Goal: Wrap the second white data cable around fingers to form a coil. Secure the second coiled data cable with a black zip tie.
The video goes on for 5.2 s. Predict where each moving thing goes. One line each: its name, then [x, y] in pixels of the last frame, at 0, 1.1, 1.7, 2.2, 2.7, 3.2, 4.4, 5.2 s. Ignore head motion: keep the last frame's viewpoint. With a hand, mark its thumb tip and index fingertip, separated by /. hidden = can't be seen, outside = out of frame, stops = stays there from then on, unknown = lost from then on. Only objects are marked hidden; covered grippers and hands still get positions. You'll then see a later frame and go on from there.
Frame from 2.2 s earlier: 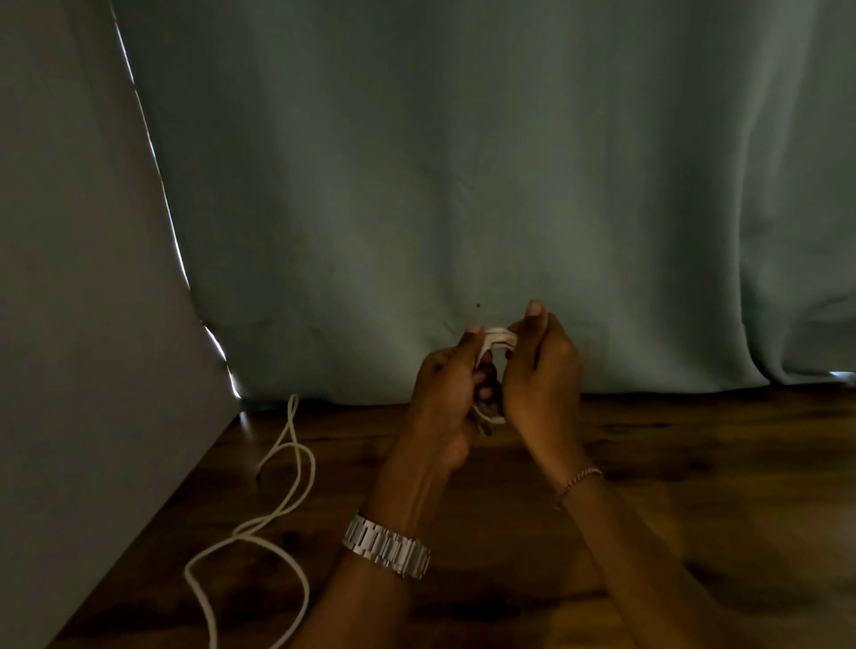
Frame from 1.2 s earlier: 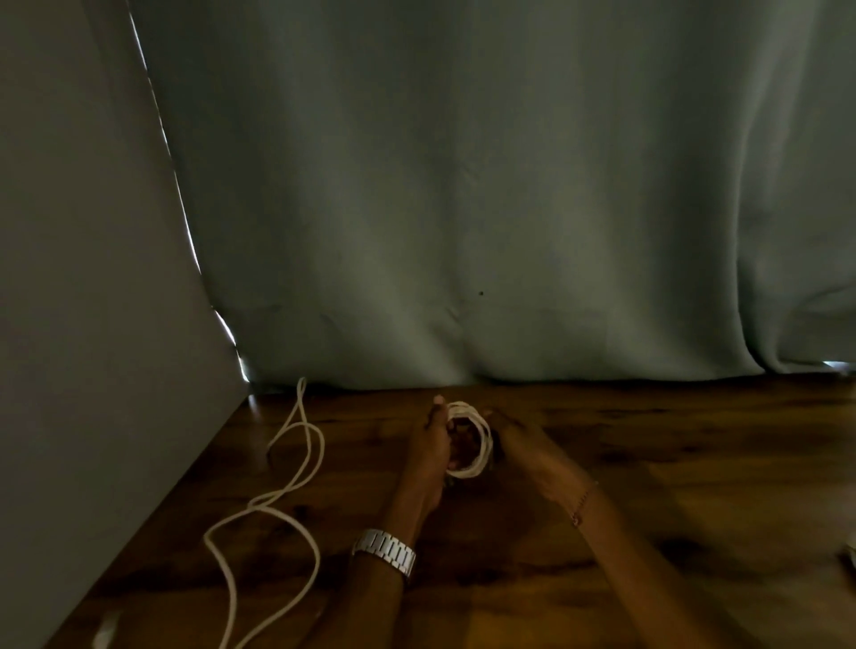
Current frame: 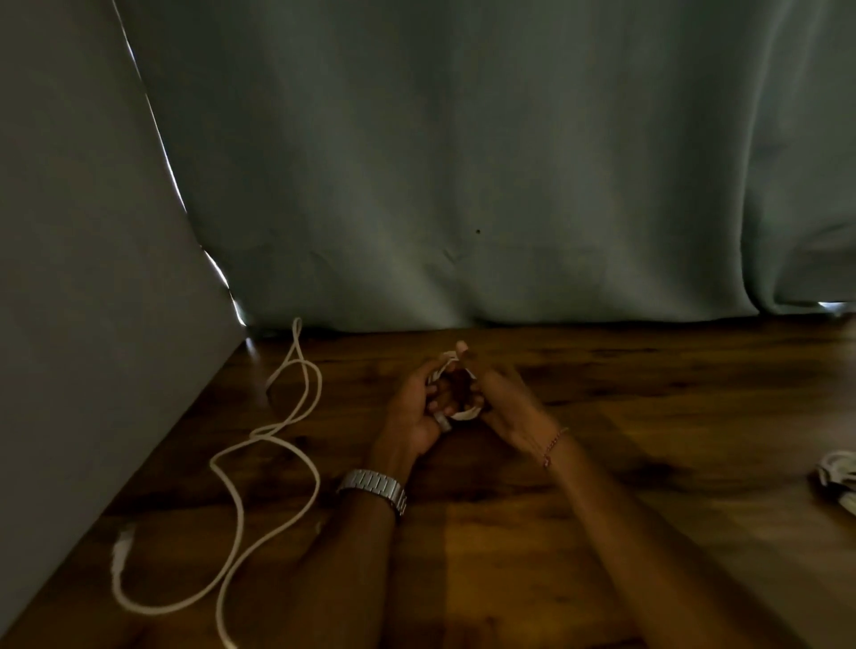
coiled white data cable: [456, 388] [475, 375] [550, 377] [755, 397] outside [842, 428] [663, 402] [487, 379]
black zip tie: hidden hidden outside outside outside outside [746, 248] [540, 272]
left hand: [448, 359]/[453, 375] [459, 342]/[471, 368] [522, 336]/[525, 363] [725, 344]/[730, 377] [850, 363]/outside [809, 367]/[818, 403] [634, 355]/[641, 384] [474, 340]/[474, 380]
right hand: [455, 345]/[443, 370] [504, 343]/[477, 355] [605, 325]/[561, 337] [830, 376]/[787, 379] outside outside outside [630, 265]/[622, 260]

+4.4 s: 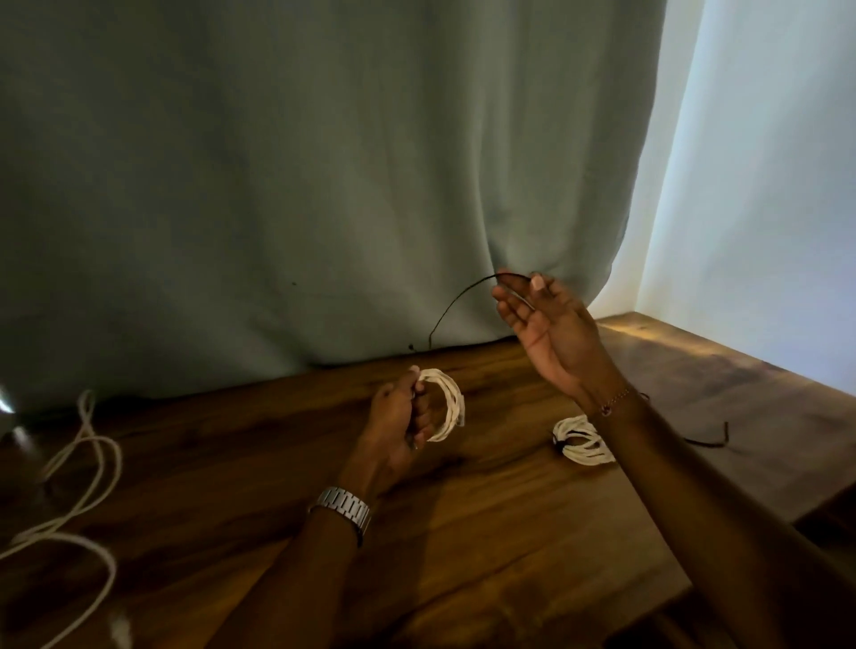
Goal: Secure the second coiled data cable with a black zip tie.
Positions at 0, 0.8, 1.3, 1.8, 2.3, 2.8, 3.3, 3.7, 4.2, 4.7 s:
coiled white data cable: [440, 405] [298, 414] [281, 418] [282, 413] [290, 415] [291, 416] [293, 416] [291, 416] [292, 417] [300, 420]
black zip tie: [471, 286] [324, 316] [312, 325] [333, 343] [339, 331] [344, 423] [356, 390] [328, 433] [331, 440] [343, 442]
left hand: [418, 373]/[421, 394] [283, 381]/[283, 417] [257, 380]/[264, 419] [284, 399]/[280, 406] [294, 398]/[298, 404] [274, 397]/[277, 412] [270, 395]/[279, 418] [273, 395]/[279, 417] [272, 395]/[282, 415] [275, 399]/[290, 418]
right hand: [532, 282]/[527, 279] [380, 305]/[372, 302] [370, 305]/[362, 300] [367, 322]/[361, 327] [298, 392]/[303, 384] [307, 405]/[310, 393] [307, 399]/[302, 392] [307, 405]/[301, 395] [304, 403]/[298, 394] [311, 405]/[307, 404]

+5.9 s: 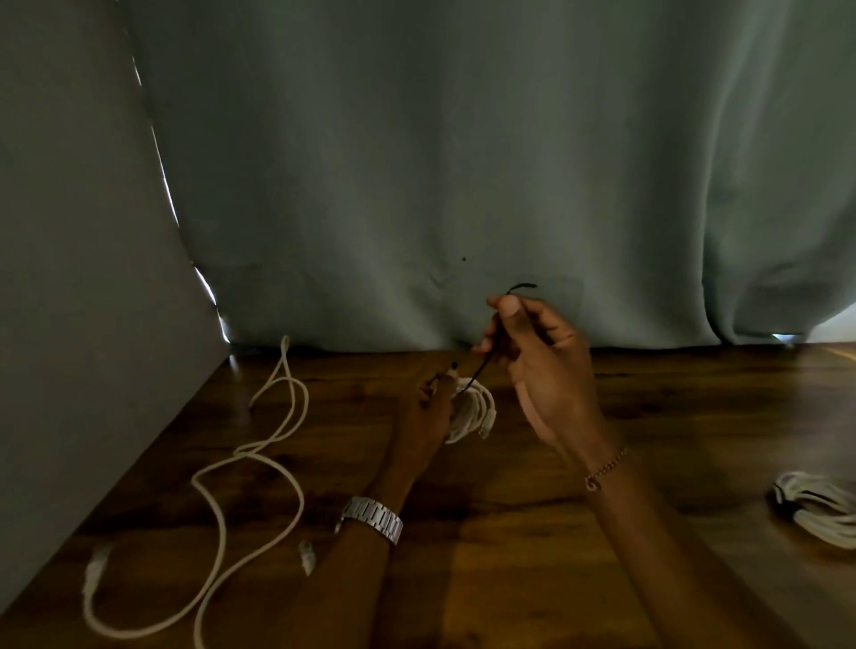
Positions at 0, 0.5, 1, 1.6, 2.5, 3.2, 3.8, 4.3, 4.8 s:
coiled white data cable: [467, 408] [463, 401] [473, 396] [466, 387] [439, 387] [468, 384] [466, 280] [464, 272] [444, 290]
black zip tie: [484, 361] [482, 408] [495, 427] [493, 423] [502, 428] [509, 447] [505, 350] [479, 303] [476, 307]
left hand: [452, 372]/[462, 377] [449, 371]/[460, 376] [462, 371]/[473, 370] [462, 369]/[467, 368] [467, 376]/[470, 370] [469, 363]/[473, 378] [459, 246]/[471, 265] [452, 227]/[461, 254] [440, 235]/[443, 265]
right hand: [505, 308]/[488, 303] [479, 342]/[481, 347] [468, 370]/[470, 371] [474, 367]/[473, 372] [479, 365]/[479, 372] [499, 370]/[502, 377] [484, 253]/[474, 259] [489, 227]/[492, 208] [494, 244]/[479, 224]

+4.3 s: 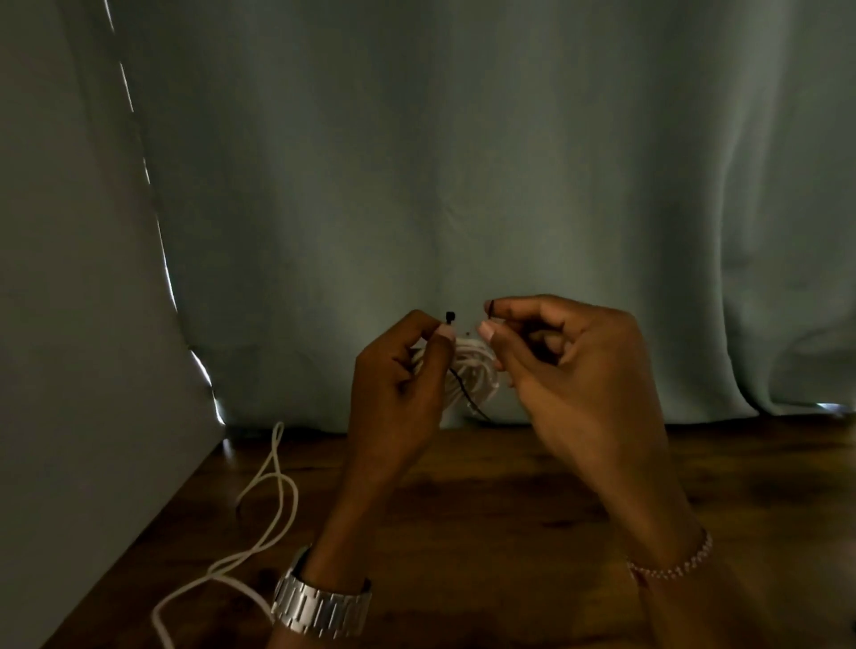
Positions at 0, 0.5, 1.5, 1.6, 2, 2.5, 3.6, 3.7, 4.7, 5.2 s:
coiled white data cable: [460, 371] [439, 392] [445, 398] [445, 399] [444, 400] [446, 403] [474, 435] [476, 437] [471, 438] [470, 432]
black zip tie: [479, 408] [475, 411] [470, 413] [469, 414] [468, 415] [468, 416] [475, 429] [475, 418] [470, 366] [463, 354]
left hand: [445, 321]/[457, 351] [433, 330]/[436, 364] [445, 336]/[449, 369] [446, 337]/[447, 369] [444, 337]/[447, 370] [450, 340]/[457, 368] [473, 362]/[467, 398] [473, 366]/[464, 404] [463, 374]/[453, 407] [448, 377]/[442, 397]
right hand: [485, 325]/[487, 303] [492, 340]/[474, 318] [477, 324]/[500, 307] [475, 324]/[502, 307] [474, 326]/[501, 312] [470, 330]/[504, 315] [481, 345]/[464, 365] [488, 333]/[475, 353] [482, 344]/[475, 358] [481, 328]/[455, 367]

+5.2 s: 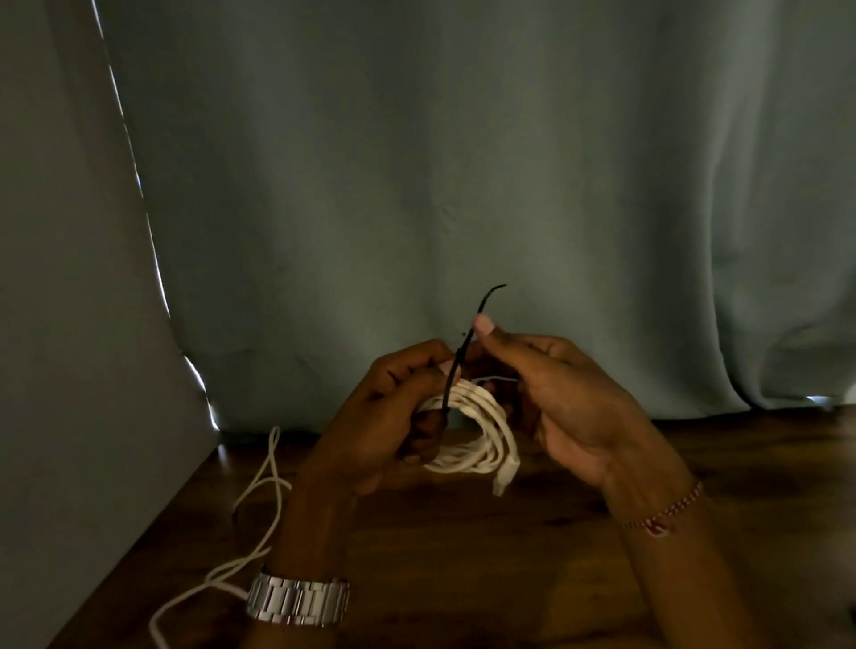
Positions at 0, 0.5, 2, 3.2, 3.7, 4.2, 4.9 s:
coiled white data cable: [471, 428] [472, 436] [471, 419] [474, 422] [486, 427] [485, 404] [484, 417]
black zip tie: [461, 351] [478, 346] [480, 341] [478, 362] [492, 363] [495, 350] [492, 361]
left hand: [448, 374]/[442, 394] [464, 375]/[461, 403] [452, 360]/[469, 367] [461, 361]/[447, 378] [492, 392]/[468, 383] [500, 367]/[488, 348] [490, 377]/[486, 360]
right hand: [479, 325]/[454, 365] [483, 333]/[475, 347] [500, 328]/[495, 319] [492, 344]/[483, 338] [499, 346]/[488, 340] [502, 334]/[493, 327] [501, 340]/[490, 339]

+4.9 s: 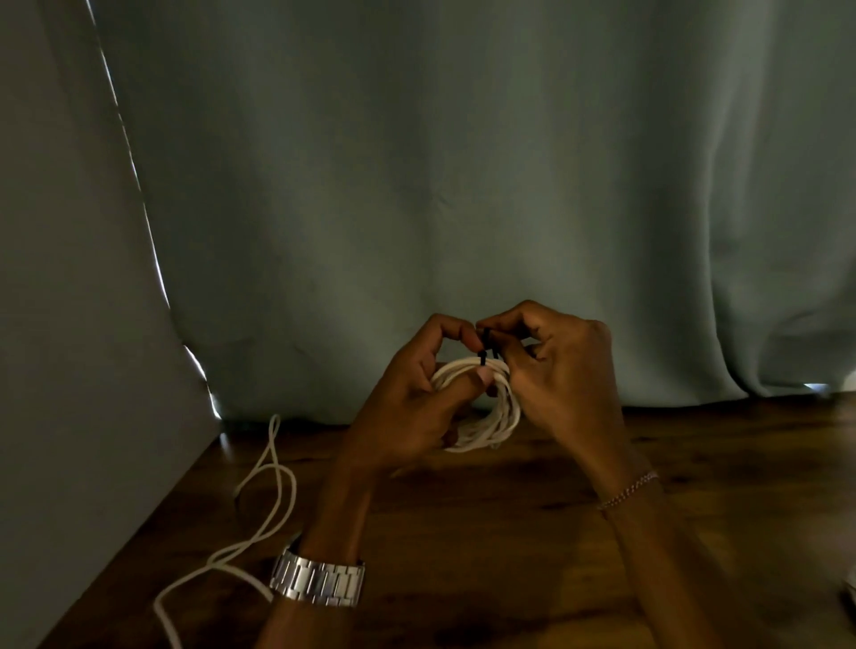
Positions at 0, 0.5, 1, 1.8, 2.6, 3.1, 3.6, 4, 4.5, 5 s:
coiled white data cable: [477, 403] [482, 402] [461, 372] [431, 373] [438, 388] [455, 396] [464, 403] [466, 400] [474, 407] [474, 400]
black zip tie: [486, 348] [491, 359] [462, 331] [437, 363] [501, 444] [489, 346] [488, 346] [480, 358] stops
left hand: [484, 364]/[480, 346] [491, 366]/[492, 340] [467, 340]/[462, 342] [426, 342]/[434, 356] [436, 350]/[447, 362] [451, 365]/[465, 373] [478, 374]/[474, 387] [474, 379]/[465, 369] [499, 389]/[472, 358] [485, 370]/[471, 367]
right hand: [495, 327]/[484, 326] [492, 336]/[484, 332] [495, 340]/[497, 309] [437, 368]/[434, 382] [438, 363]/[449, 400] [484, 339]/[483, 355] [494, 330]/[471, 334] [491, 336]/[465, 346] [489, 336]/[466, 345] [470, 341]/[451, 361]

